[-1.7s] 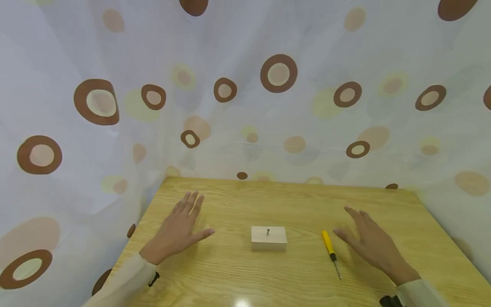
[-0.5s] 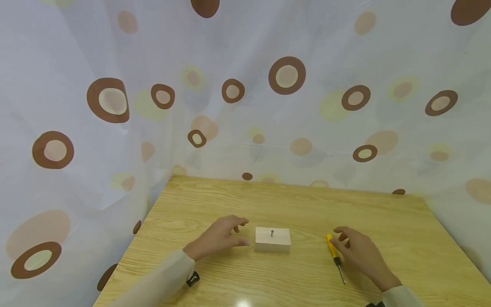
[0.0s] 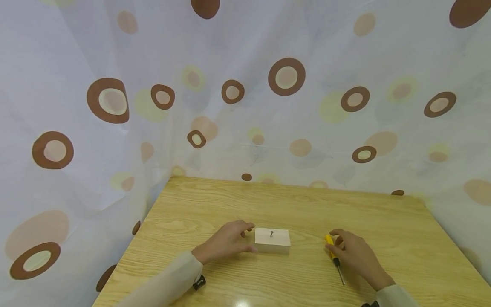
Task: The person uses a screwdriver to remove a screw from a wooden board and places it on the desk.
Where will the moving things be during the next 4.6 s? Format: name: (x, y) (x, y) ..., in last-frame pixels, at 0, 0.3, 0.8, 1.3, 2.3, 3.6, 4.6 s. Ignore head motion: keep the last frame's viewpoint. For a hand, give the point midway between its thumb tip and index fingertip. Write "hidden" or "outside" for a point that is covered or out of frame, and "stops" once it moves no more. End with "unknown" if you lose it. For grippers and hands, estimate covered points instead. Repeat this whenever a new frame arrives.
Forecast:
yellow-handled screwdriver: (335, 257) (335, 257) (335, 256) (330, 246) (299, 220) (276, 212) (274, 218)
right hand: (329, 237) (328, 238) (327, 236) (323, 224) (300, 200) (281, 194) (276, 204)

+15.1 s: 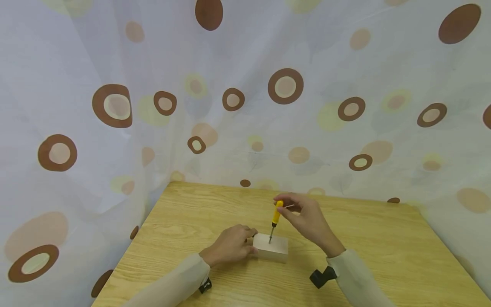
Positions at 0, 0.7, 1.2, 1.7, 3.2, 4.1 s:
yellow-handled screwdriver: (275, 219) (276, 219) (274, 220) (275, 221) (276, 219) (294, 217)
right hand: (279, 203) (280, 202) (280, 205) (279, 205) (279, 202) (296, 196)

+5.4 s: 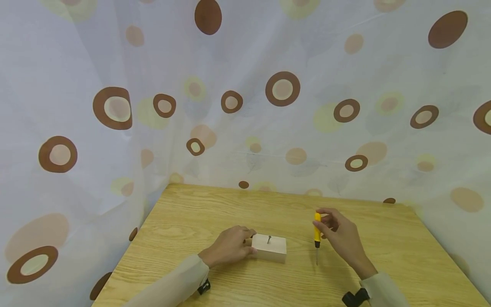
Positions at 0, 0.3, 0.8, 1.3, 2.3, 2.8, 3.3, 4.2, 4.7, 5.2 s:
yellow-handled screwdriver: (318, 237) (322, 241) (327, 248) (329, 253) (328, 256) (328, 257) (330, 258) stops
left hand: (263, 239) (263, 239) (263, 238) (263, 239) (266, 229) (279, 233) (278, 236) (277, 237) (279, 236) (270, 231)
right hand: (317, 215) (321, 219) (325, 224) (326, 229) (325, 232) (326, 233) stops

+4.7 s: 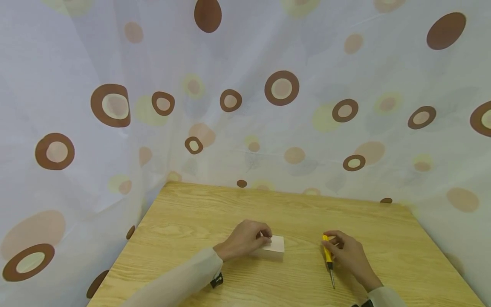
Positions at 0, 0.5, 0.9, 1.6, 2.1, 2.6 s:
left hand: (277, 236) (268, 230) (252, 227) (234, 229) (224, 231) (221, 235)

